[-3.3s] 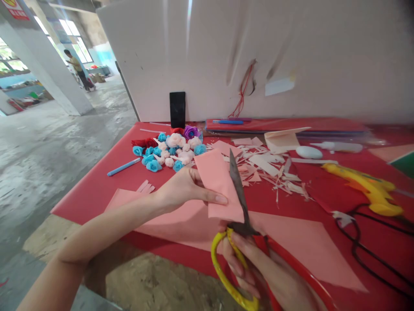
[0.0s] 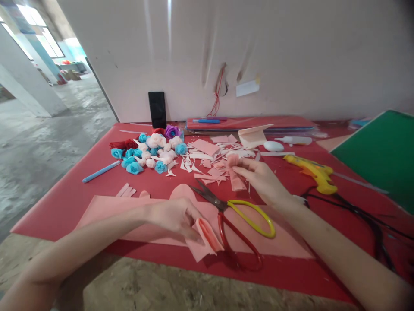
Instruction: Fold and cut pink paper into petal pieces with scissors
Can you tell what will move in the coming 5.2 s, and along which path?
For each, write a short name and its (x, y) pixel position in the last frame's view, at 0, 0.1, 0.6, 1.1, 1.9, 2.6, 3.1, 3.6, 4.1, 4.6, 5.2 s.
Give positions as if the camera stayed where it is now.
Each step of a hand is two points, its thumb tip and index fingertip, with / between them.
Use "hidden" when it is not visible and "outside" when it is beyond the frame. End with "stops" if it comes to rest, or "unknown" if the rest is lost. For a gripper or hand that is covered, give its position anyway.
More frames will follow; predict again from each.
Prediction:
wide folded pink paper: (206, 238) (206, 242) (207, 242) (210, 238) (193, 196) (182, 168) stops
narrow folded pink paper strip: (235, 173) (236, 173) (239, 173) (232, 186) (228, 183) (208, 206) (201, 213) (198, 224) (191, 215) (194, 223) (204, 213)
right hand: (231, 168)/(228, 166) (232, 168)/(228, 166) (228, 174)/(231, 178) (229, 187)/(238, 193) (224, 187)/(229, 191) (205, 206)/(203, 207) (193, 219)/(195, 225) (189, 235)/(196, 243) (188, 230)/(190, 246) (188, 231)/(188, 248) (197, 222)/(201, 245)

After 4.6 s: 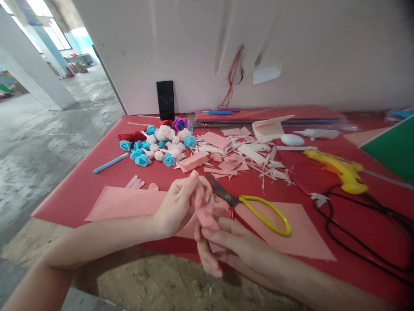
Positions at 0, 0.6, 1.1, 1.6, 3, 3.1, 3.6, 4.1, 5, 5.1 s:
narrow folded pink paper strip: (207, 218) (218, 208) (220, 216) (220, 216) (218, 204) (218, 202) (219, 213) (219, 217) (222, 222) (222, 222)
left hand: (199, 169)/(195, 208) (209, 182)/(233, 178) (220, 231)/(238, 175) (234, 213)/(248, 194) (234, 207)/(216, 223) (237, 206)/(216, 226) (247, 228)/(210, 244) (248, 236)/(209, 251) (249, 233)/(211, 251) (249, 232)/(212, 252)
right hand: (199, 225)/(200, 242) (210, 217)/(213, 240) (217, 227)/(223, 253) (209, 224)/(210, 249) (224, 199)/(218, 203) (228, 197)/(223, 196) (234, 215)/(231, 216) (238, 216)/(232, 223) (232, 221)/(229, 227) (235, 220)/(231, 227)

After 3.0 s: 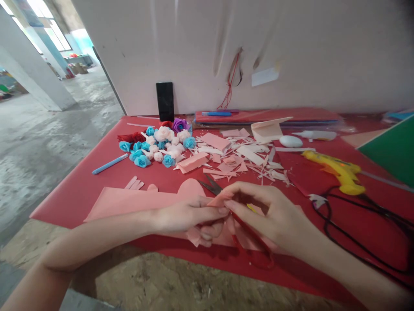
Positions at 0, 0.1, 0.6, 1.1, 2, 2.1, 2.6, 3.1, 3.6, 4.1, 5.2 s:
narrow folded pink paper strip: (217, 206) (216, 203) (217, 214) (217, 218) (221, 223) (221, 223) (221, 219) (221, 217) (220, 221) (222, 220) (211, 230)
left hand: (233, 208)/(214, 224) (235, 208)/(215, 228) (245, 230)/(208, 245) (246, 237)/(207, 253) (247, 235)/(210, 252) (247, 234)/(210, 254) (236, 236)/(208, 251) (236, 238)/(206, 250) (247, 233)/(208, 252) (244, 237)/(210, 256) (237, 218)/(230, 239)
right hand: (222, 200)/(217, 205) (227, 199)/(221, 197) (232, 216)/(230, 217) (236, 217)/(231, 224) (231, 222)/(227, 229) (233, 221)/(229, 228) (234, 219)/(231, 226) (240, 219)/(236, 230) (233, 214)/(230, 215) (230, 220)/(229, 215) outside

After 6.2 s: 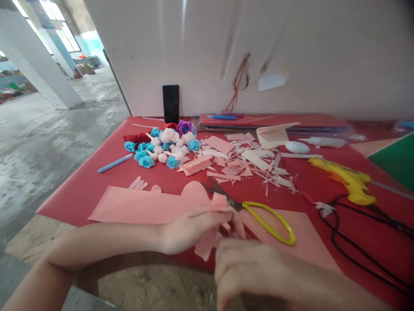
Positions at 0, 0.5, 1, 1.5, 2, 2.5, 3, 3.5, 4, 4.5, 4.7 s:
narrow folded pink paper strip: (213, 225) (214, 225) (225, 217) (232, 221) (236, 220) stops
left hand: (233, 212)/(240, 240) (224, 202)/(252, 208) (231, 212)/(238, 207) (240, 241)/(244, 207) (241, 238)/(237, 243) (234, 226)/(238, 233) (227, 223)/(229, 228) (229, 215)/(229, 217) (231, 215)/(227, 219) (233, 216)/(231, 219) (233, 216)/(232, 218)

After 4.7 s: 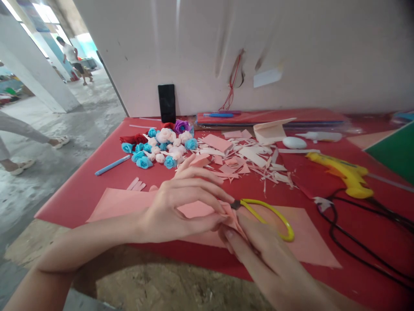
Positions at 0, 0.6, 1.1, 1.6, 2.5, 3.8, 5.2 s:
narrow folded pink paper strip: (232, 220) (231, 220) (229, 220) (230, 228) (225, 223) (224, 235) (221, 250)
left hand: (228, 214)/(227, 217) (229, 213)/(224, 212) (222, 208)/(223, 207) (220, 217)/(226, 221) (220, 211)/(226, 210) (234, 214)/(264, 254) (210, 260)/(233, 296)
right hand: (223, 230)/(229, 249) (224, 228)/(216, 232) (223, 220)/(220, 242) (210, 232)/(205, 223) (211, 224)/(222, 245) (207, 227)/(207, 258) (220, 245)/(242, 269)

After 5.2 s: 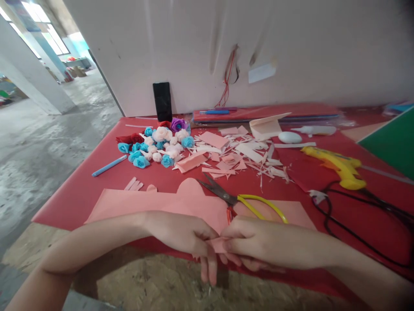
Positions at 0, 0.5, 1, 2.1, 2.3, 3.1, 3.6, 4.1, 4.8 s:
narrow folded pink paper strip: (219, 245) (221, 246) (231, 215) (227, 209) (228, 207) (222, 233) (225, 219) (227, 225) (226, 224)
left hand: (207, 256)/(230, 290) (211, 253)/(228, 278) (225, 223)/(221, 244) (229, 212)/(214, 235) (226, 213)/(211, 230) (227, 223)/(206, 234) (226, 215)/(224, 204) (231, 225)/(233, 222) (225, 236)/(244, 215)
right hand: (217, 241)/(239, 263) (219, 240)/(238, 267) (237, 211)/(246, 230) (224, 200)/(218, 208) (233, 193)/(232, 199) (229, 203)/(233, 214) (230, 196)/(232, 204) stops

